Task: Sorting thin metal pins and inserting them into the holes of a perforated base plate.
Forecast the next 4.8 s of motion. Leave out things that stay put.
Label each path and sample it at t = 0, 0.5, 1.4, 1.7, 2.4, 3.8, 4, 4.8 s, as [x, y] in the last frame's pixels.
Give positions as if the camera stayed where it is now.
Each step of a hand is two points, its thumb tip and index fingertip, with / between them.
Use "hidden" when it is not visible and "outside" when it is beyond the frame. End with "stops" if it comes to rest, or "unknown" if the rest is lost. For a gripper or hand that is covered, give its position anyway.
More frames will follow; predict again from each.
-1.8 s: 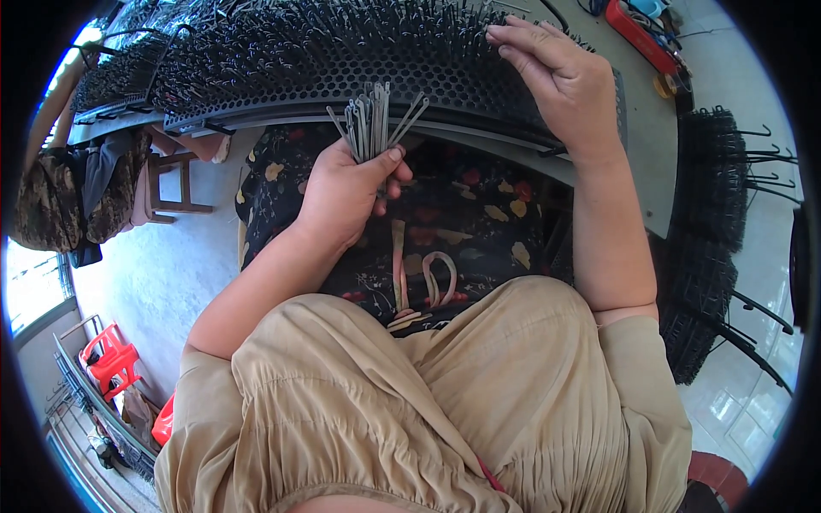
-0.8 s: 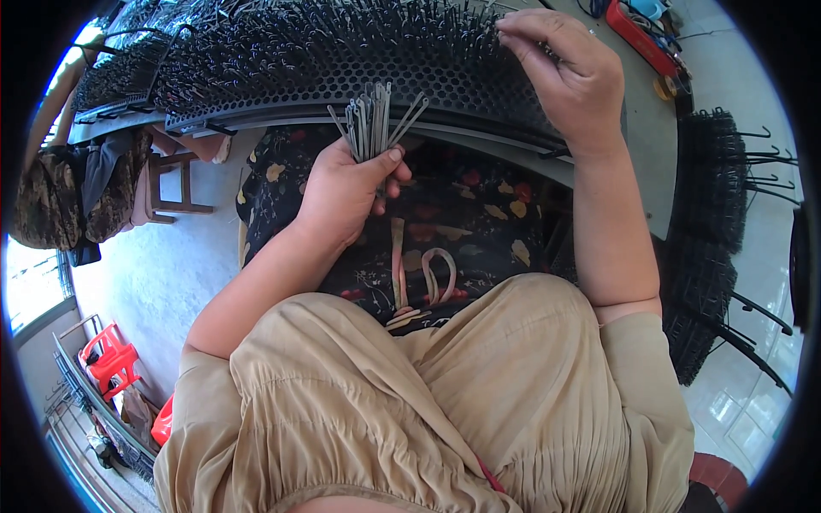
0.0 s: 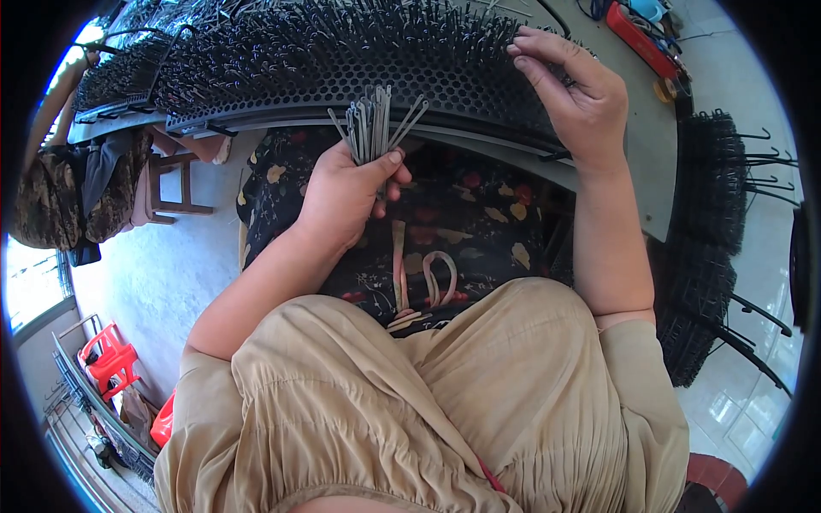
bundle of thin metal pins: [372, 135] [375, 136] [427, 135] [406, 135] [407, 136] [417, 134] [416, 132] [410, 131]
thin metal pin: hidden hidden [516, 109] [572, 77] [561, 69] [560, 77] [554, 74] [552, 72]
left hand: [399, 153]/[397, 157] [402, 155]/[400, 159] [452, 163]/[456, 160] [428, 154]/[435, 158] [428, 153]/[436, 158] [434, 153]/[450, 148] [433, 152]/[445, 149] [428, 156]/[436, 156]
right hand: [524, 59]/[519, 41] [511, 50]/[507, 36] [565, 89]/[569, 70] [611, 79]/[621, 68] [595, 60]/[604, 44] [593, 75]/[592, 66] [581, 68]/[578, 59] [580, 69]/[579, 59]

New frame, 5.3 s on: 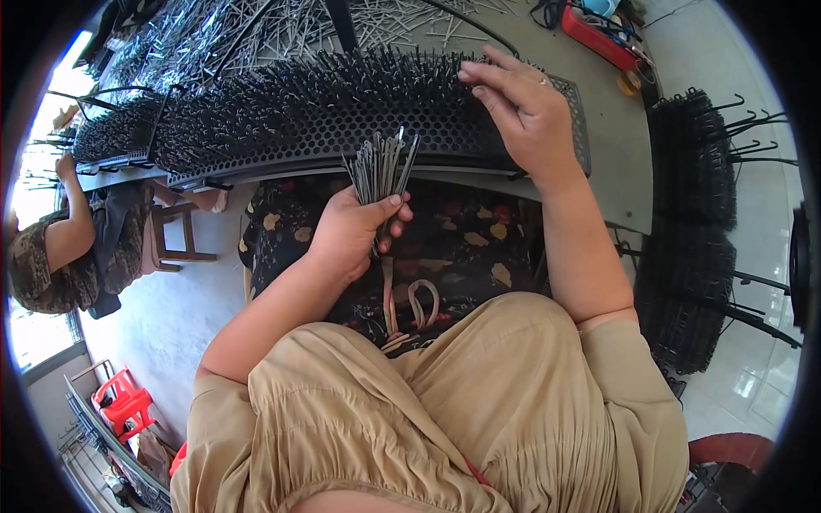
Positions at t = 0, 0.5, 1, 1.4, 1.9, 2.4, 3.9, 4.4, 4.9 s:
bundle of thin metal pins: [380, 177] [385, 180] [383, 184] [387, 182] [386, 180] [390, 180] [402, 186] [397, 184] [388, 183]
thin metal pin: hidden hidden [434, 186] [516, 90] hidden hidden hidden hidden hidden
thin metal pin: hidden hidden [423, 169] [423, 172] [424, 168] [538, 86] hidden hidden hidden
left hand: [399, 198]/[403, 197] [404, 200]/[406, 198] [408, 205]/[411, 197] [408, 204]/[410, 201] [409, 201]/[411, 197] [413, 201]/[416, 200] [418, 208]/[424, 203] [413, 207]/[421, 203] [407, 204]/[416, 202]
right hand: [484, 86]/[474, 68] [484, 89]/[474, 71] [462, 147]/[467, 130] [521, 89]/[544, 71] [480, 135]/[481, 115] [539, 88]/[564, 65] [536, 91]/[549, 68] [533, 87]/[542, 63] [501, 115]/[499, 102]

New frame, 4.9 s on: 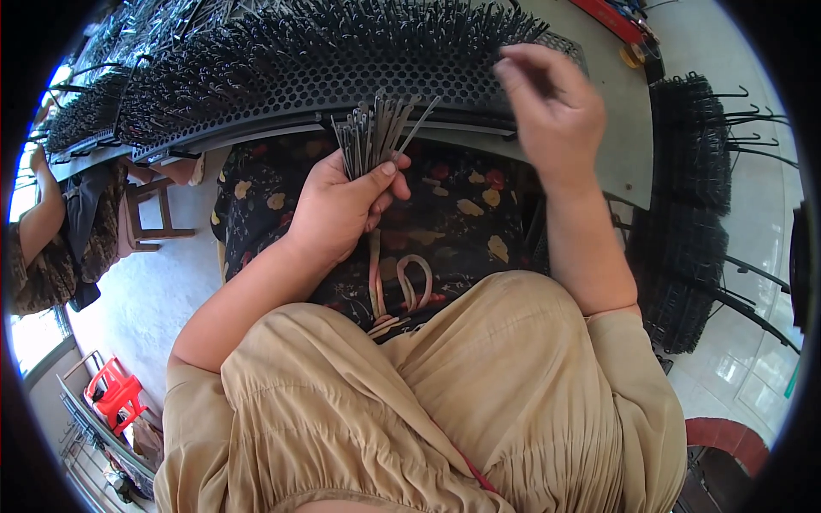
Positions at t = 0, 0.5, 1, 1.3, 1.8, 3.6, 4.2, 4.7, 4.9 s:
bundle of thin metal pins: [371, 142] [279, 168] [279, 167] [274, 155] hidden hidden hidden hidden hidden
thin metal pin: [417, 126] [319, 44] hidden hidden hidden hidden hidden hidden hidden
left hand: [392, 166]/[402, 164] [302, 180]/[312, 179] [297, 180]/[301, 180] [298, 173]/[303, 171] [341, 198]/[353, 194] [356, 203]/[368, 193] stops
right hand: [502, 68]/[501, 54] [333, 28]/outside [291, 67]/[293, 56] [271, 92]/[262, 76] [270, 200]/[266, 191] unknown

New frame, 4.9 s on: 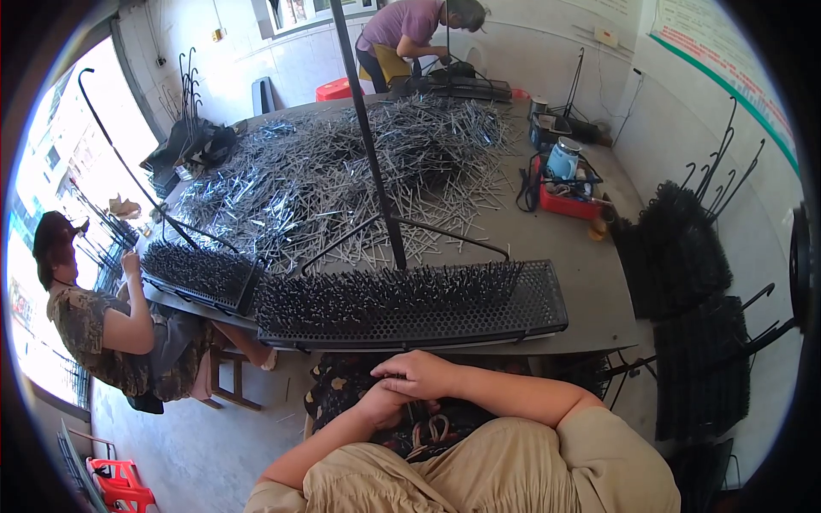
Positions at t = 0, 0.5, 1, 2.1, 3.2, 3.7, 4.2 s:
thin metal pin: hidden hidden hidden [382, 348] [396, 348] [399, 347] [404, 350]
left hand: [425, 394]/[431, 390] [427, 390]/[435, 385] [427, 417]/[434, 397] [385, 367]/[390, 368] [393, 370]/[397, 366] stops
right hand: [386, 385]/[376, 373] [386, 380]/[372, 363] [391, 392]/[378, 384] [395, 290]/[397, 286] [393, 359]/[391, 358] [397, 355]/[396, 353] [408, 339]/[410, 317]

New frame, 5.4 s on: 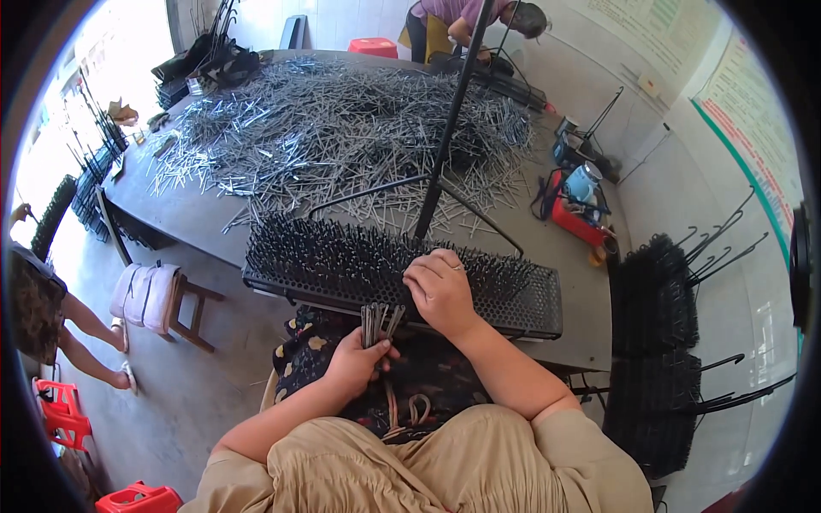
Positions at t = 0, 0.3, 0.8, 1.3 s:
right hand: [412, 279]/[412, 272] [407, 296]/[406, 289] [392, 329]/[395, 323] [409, 314]/[417, 288]

